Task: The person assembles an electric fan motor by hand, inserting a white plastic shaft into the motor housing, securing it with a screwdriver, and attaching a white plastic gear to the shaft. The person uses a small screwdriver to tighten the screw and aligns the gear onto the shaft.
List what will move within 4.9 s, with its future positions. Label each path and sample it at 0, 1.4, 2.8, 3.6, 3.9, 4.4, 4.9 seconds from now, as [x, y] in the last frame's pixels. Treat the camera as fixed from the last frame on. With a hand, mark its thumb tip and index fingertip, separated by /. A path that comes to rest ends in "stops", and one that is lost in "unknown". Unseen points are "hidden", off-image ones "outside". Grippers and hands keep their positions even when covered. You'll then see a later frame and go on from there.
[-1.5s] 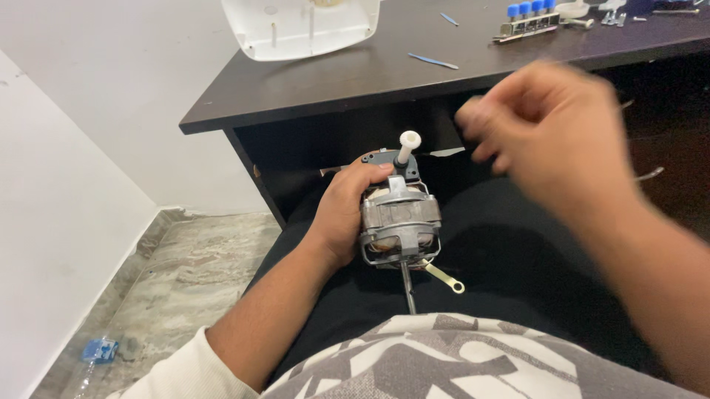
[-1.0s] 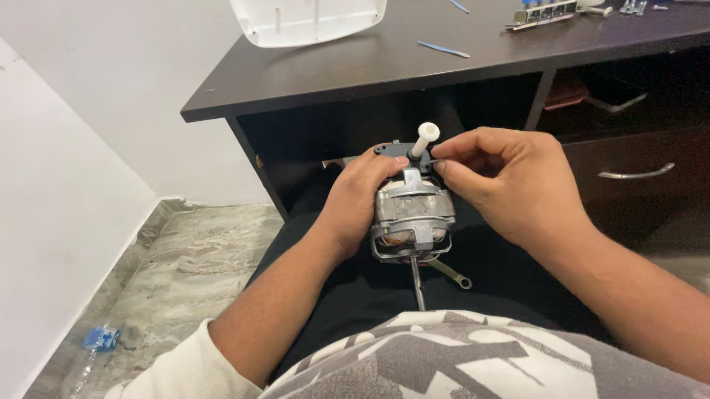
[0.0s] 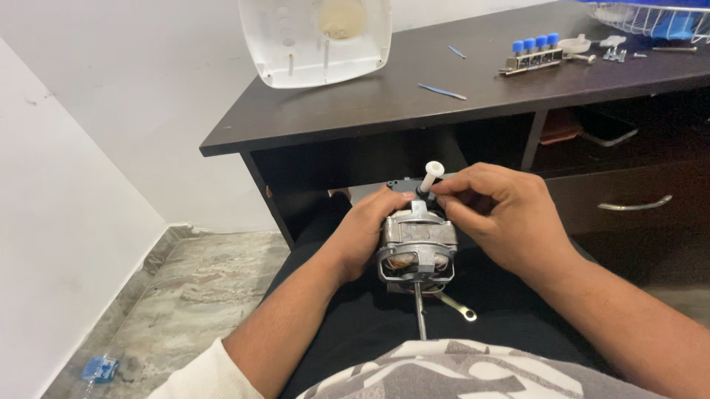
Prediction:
right hand: [445, 203]/[438, 193] [439, 213]/[441, 206] [433, 210]/[443, 212] [435, 209]/[445, 208] [437, 210]/[441, 200] stops

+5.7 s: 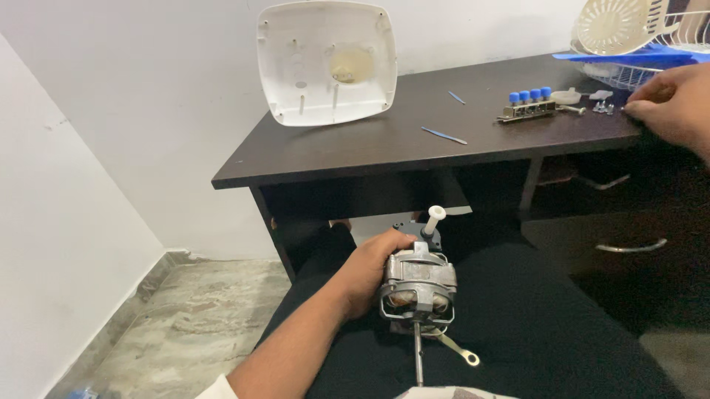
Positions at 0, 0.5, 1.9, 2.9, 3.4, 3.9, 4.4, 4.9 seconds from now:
right hand: [628, 105]/[635, 106] [607, 106]/[619, 91] [607, 95]/[599, 101] [442, 251]/[443, 250] [443, 247]/[440, 251] [440, 251]/[439, 249] [441, 258]/[441, 246] [442, 257]/[440, 249]

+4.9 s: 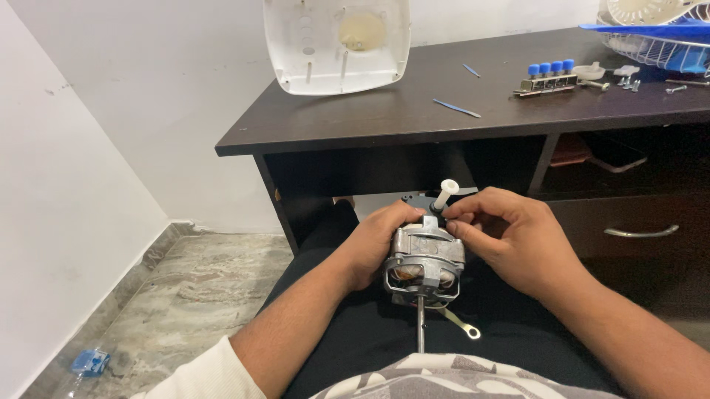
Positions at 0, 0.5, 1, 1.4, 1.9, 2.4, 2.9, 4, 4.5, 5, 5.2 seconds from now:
left hand: [414, 211]/[428, 225] [403, 200]/[428, 220] [407, 201]/[426, 218] [409, 199]/[428, 216] [412, 200]/[427, 216] [412, 201]/[429, 216] [417, 199]/[435, 213] [418, 204]/[436, 211] [419, 205]/[430, 217] stops
right hand: [452, 228]/[449, 220] [453, 225]/[451, 217] [451, 225]/[447, 218] [447, 217]/[460, 218] [453, 220]/[465, 219] [452, 222]/[459, 214] [451, 223]/[452, 219] [451, 226]/[456, 219] [448, 228]/[452, 219] [448, 226]/[457, 220] [450, 223]/[460, 220]

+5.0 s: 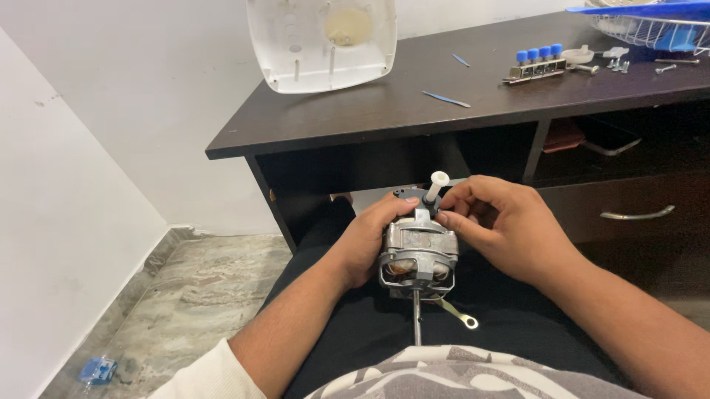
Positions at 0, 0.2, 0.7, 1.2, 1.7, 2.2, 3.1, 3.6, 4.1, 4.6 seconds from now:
long thin blue screwdriver tool: [446, 99] [446, 99] [446, 99] [446, 99] [446, 99] [446, 99] [446, 99] [442, 100] [465, 107] [475, 162]
right hand: [441, 220]/[450, 214] [443, 217]/[453, 214] [441, 215]/[449, 213] [441, 213]/[451, 211] [447, 217]/[446, 213] [442, 211]/[454, 211] [444, 207]/[460, 210] [434, 113]/[448, 91] [478, 117]/[480, 99] [463, 173]/[459, 175]

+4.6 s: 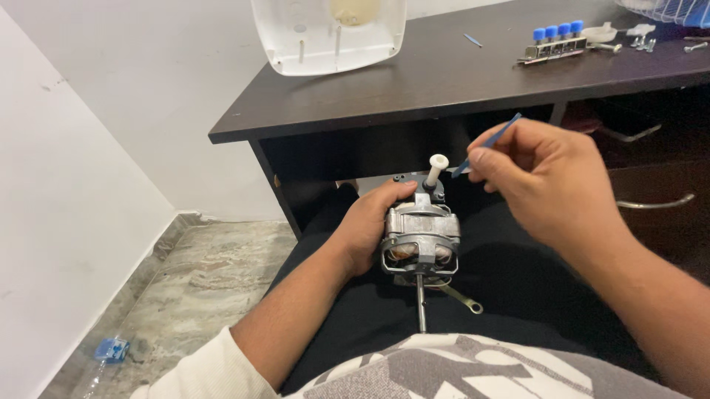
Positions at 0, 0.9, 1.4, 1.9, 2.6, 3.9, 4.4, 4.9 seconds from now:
long thin blue screwdriver tool: [486, 144] [462, 163] [467, 167] [465, 169] [467, 167] [460, 176] [463, 172] [469, 172]
right hand: [472, 156]/[468, 158] [455, 174]/[455, 159] [455, 178]/[453, 180] [444, 179]/[454, 188] [454, 175]/[449, 179] [457, 161]/[459, 162] [455, 167]/[473, 173] [481, 156]/[477, 154]

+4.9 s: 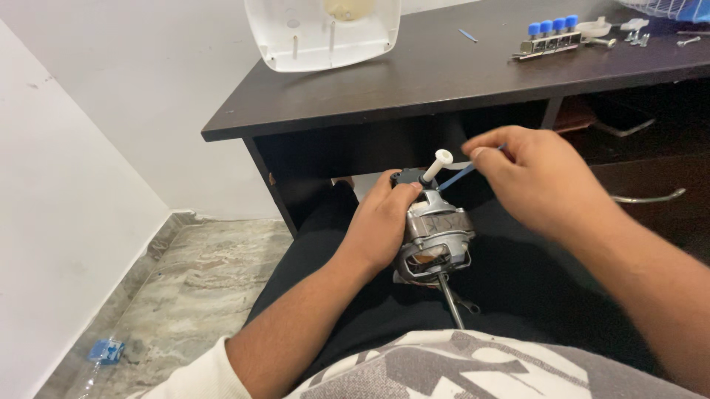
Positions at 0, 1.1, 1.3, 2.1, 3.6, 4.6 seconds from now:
metal fan motor with white knob: [433, 225] [469, 233] [470, 234] [473, 240] [486, 247] [432, 228]
long thin blue screwdriver tool: [467, 170] [517, 190] [516, 188] [528, 193] [550, 201] [464, 64]
left hand: [412, 184]/[419, 188] [461, 170]/[461, 178] [462, 170]/[464, 180] [470, 195]/[467, 180] [498, 204]/[489, 178] [405, 178]/[434, 166]
right hand: [479, 153]/[475, 152] [524, 206]/[537, 188] [521, 197]/[534, 182] [558, 200]/[567, 199] [558, 197]/[575, 214] [472, 63]/[471, 58]

